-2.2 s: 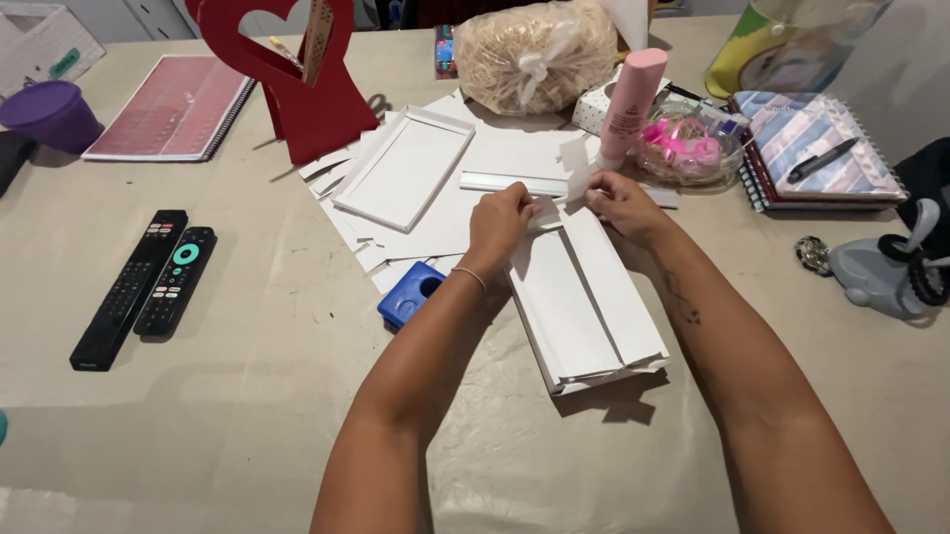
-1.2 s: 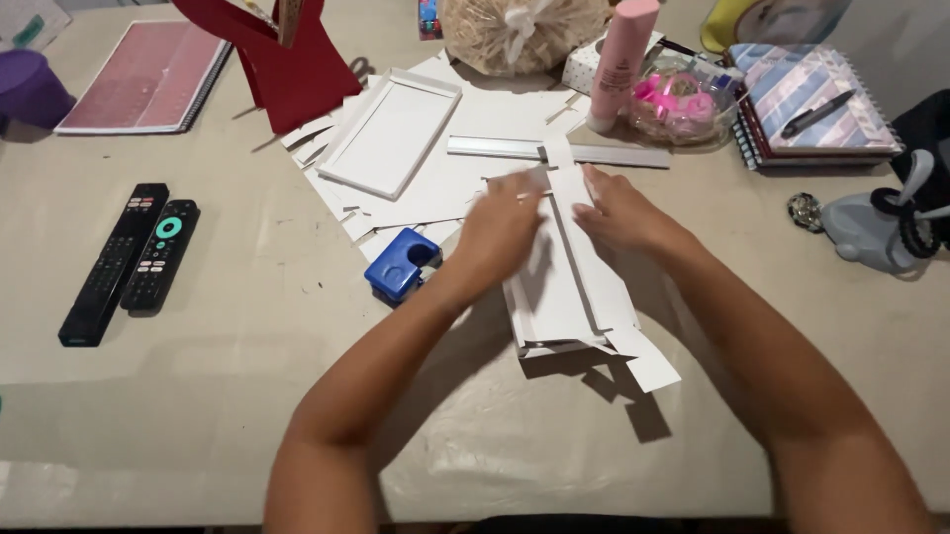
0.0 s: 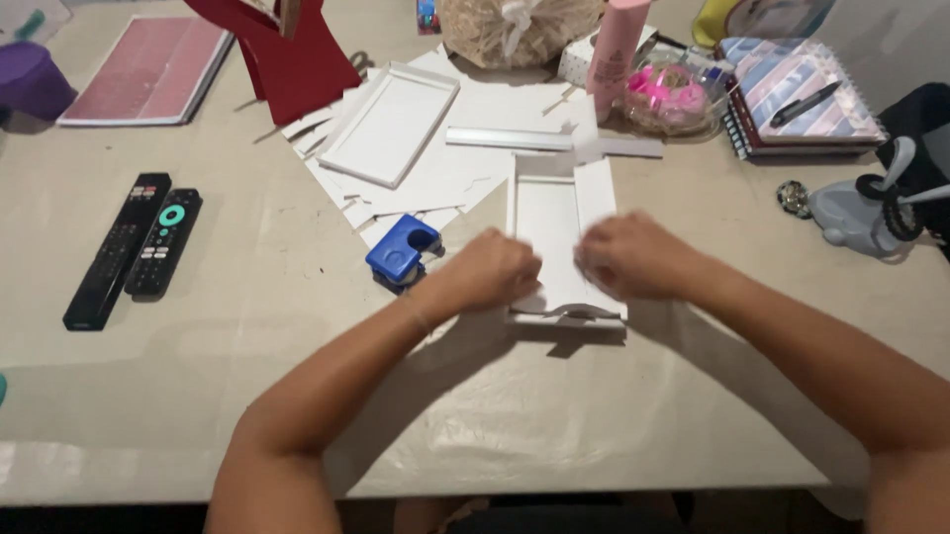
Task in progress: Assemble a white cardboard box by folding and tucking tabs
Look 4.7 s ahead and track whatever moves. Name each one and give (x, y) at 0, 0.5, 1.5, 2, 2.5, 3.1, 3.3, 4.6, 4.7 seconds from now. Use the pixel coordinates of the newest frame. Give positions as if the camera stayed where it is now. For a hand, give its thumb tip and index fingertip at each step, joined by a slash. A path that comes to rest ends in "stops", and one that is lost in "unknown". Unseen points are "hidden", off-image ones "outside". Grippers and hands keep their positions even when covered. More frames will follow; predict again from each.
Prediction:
white cardboard box: (563, 245) (569, 240) (582, 244) (583, 244) (585, 244) (583, 245) (582, 249) (579, 237) (578, 235)
left hand: (538, 288)/(525, 281) (543, 226)/(524, 224) (536, 174)/(551, 153) (544, 194)/(564, 137) (561, 146)/(565, 147) (556, 147)/(562, 155) (556, 147)/(562, 153) (560, 189)/(557, 152) (554, 187)/(555, 158)
right hand: (587, 274)/(587, 262) (595, 224)/(593, 218) (596, 165)/(600, 153) (597, 169)/(587, 157) (596, 153)/(594, 159) (594, 180)/(587, 164) (587, 184)/(589, 166) (611, 208)/(621, 161) (611, 177)/(614, 136)

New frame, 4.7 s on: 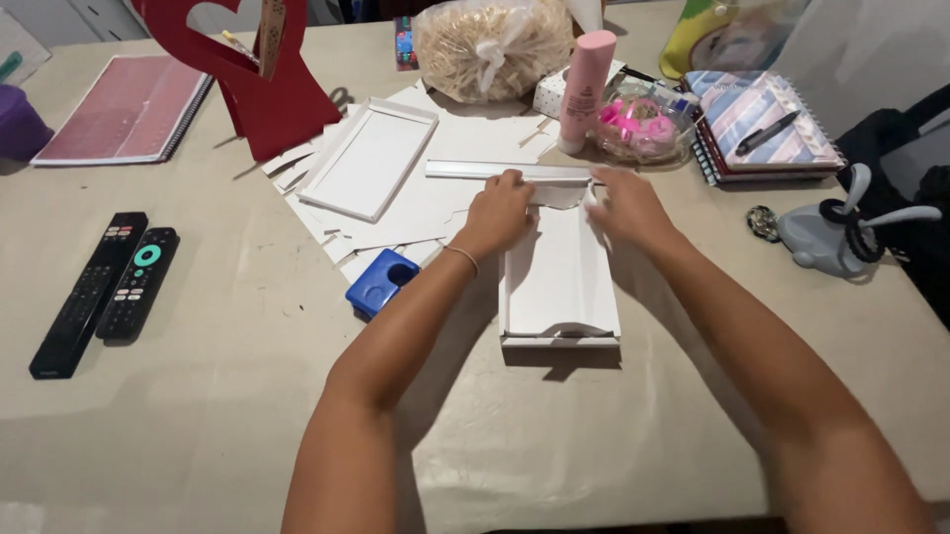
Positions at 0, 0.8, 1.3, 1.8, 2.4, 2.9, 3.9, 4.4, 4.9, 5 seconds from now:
white cardboard box: (557, 266) (542, 278) (552, 280) (552, 281) (552, 279) (534, 256) stops
left hand: (531, 219)/(532, 190) (506, 179)/(500, 188) (500, 196)/(487, 201) (514, 198)/(495, 207) (503, 211)/(483, 185) (515, 346)/(495, 266) (523, 341)/(513, 279) (521, 341)/(512, 278) (533, 328)/(523, 286) (532, 328)/(526, 293)
right hand: (587, 209)/(588, 169) (553, 193)/(549, 180) (556, 204)/(551, 200) (550, 221)/(532, 197) (576, 225)/(567, 186) (589, 292)/(583, 257) (562, 315)/(554, 310) (555, 332)/(547, 312) (558, 333)/(552, 305) (591, 298)/(585, 287)

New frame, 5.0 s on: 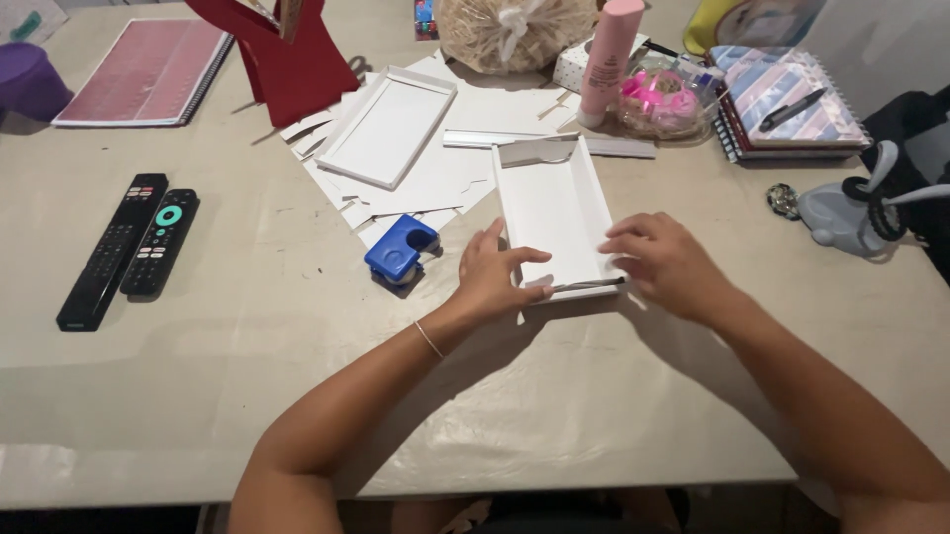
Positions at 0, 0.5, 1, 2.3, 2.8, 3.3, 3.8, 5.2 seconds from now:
white cardboard box: (554, 217) (568, 222) (578, 222) (578, 234) (590, 258) stops
left hand: (551, 292)/(545, 259) (554, 287)/(556, 278) (556, 284)/(568, 278) (559, 309)/(568, 302) (559, 220)/(567, 187) (564, 210)/(570, 169) (566, 197)/(577, 165) (570, 178)/(581, 167)
right hand: (610, 264)/(605, 253) (631, 309)/(618, 299) (600, 309)/(604, 299) (605, 306)/(608, 295) (612, 182)/(612, 172) (603, 183)/(607, 175) (622, 155)/(625, 148) (597, 207)/(604, 192)

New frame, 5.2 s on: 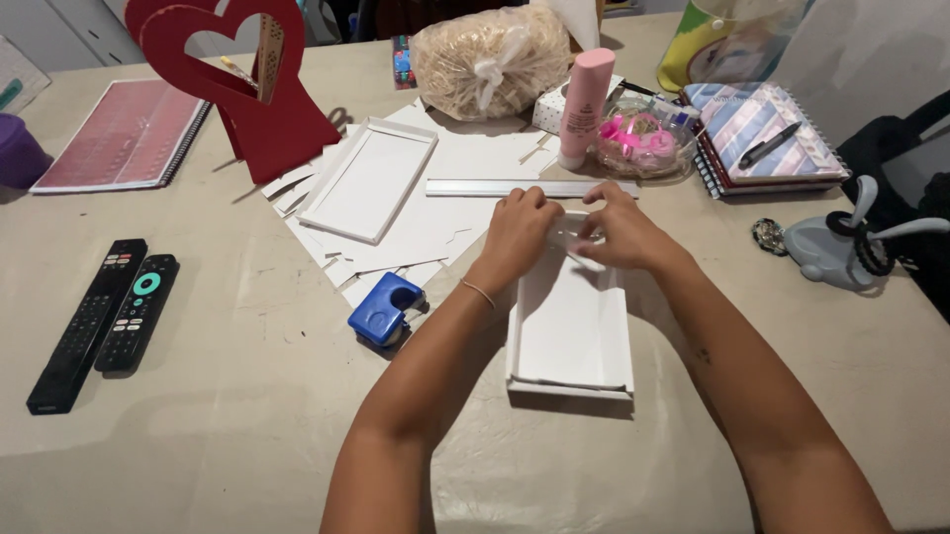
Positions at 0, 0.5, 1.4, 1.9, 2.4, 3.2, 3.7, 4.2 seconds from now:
white cardboard box: (570, 310) (583, 311) (582, 311) (583, 312) (584, 324) (596, 337) (552, 226) (542, 228)
left hand: (547, 225)/(557, 214) (554, 219)/(551, 215) (524, 229)/(535, 224) (529, 240)/(536, 234) (530, 233)/(529, 228) (538, 244)/(539, 239) (456, 195)/(444, 187) (469, 245)/(446, 264)
right hand: (575, 253)/(581, 237) (579, 242)/(586, 238) (588, 225)/(590, 206) (588, 232)/(581, 223) (579, 229)/(578, 220) (573, 237)/(569, 229) (616, 182)/(632, 185) (634, 217)/(639, 215)

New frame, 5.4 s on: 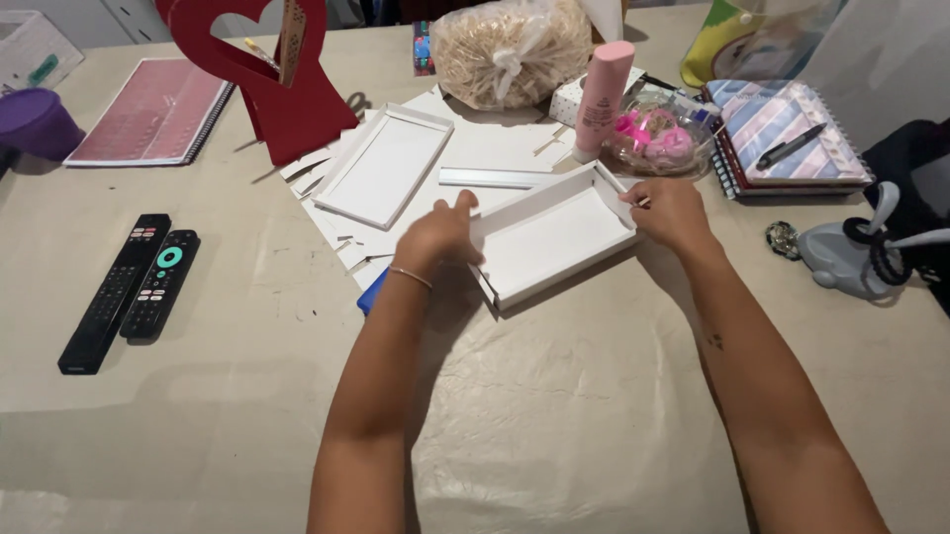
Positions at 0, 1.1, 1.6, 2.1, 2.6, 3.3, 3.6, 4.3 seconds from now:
white cardboard box: (552, 237) (555, 276) stops
left hand: (479, 263)/(470, 207) (558, 352)/(559, 339) (579, 367)/(590, 335) (568, 365)/(585, 334) (553, 353)/(580, 336) (545, 313)/(558, 273) (523, 223)/(529, 184) (528, 231)/(518, 181)
right hand: (635, 211)/(624, 198) (534, 200)/(526, 194) (533, 222)/(526, 174) (533, 223)/(524, 176) (538, 214)/(529, 177) (570, 189)/(565, 176) (578, 213)/(570, 185) (579, 213)/(574, 191)

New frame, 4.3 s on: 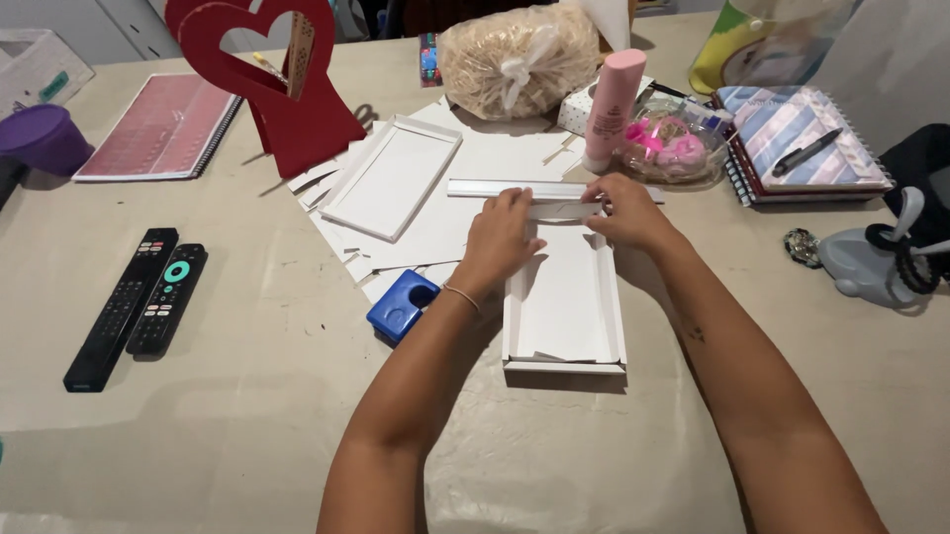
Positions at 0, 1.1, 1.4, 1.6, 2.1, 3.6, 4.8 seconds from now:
white cardboard box: (563, 292) (577, 306) (580, 308) (580, 309) (581, 313) (578, 312) (570, 313)
left hand: (540, 242)/(529, 192) (527, 214)/(531, 208) (526, 218)/(532, 214) (527, 215)/(532, 210) (556, 224)/(557, 214) (517, 227)/(519, 222) (510, 250)/(522, 231)
right hand: (591, 223)/(585, 201) (577, 231)/(561, 212) (565, 237)/(561, 228) (565, 241)/(563, 232) (567, 237)/(566, 230) (574, 226)/(582, 218) (568, 233)/(559, 210)

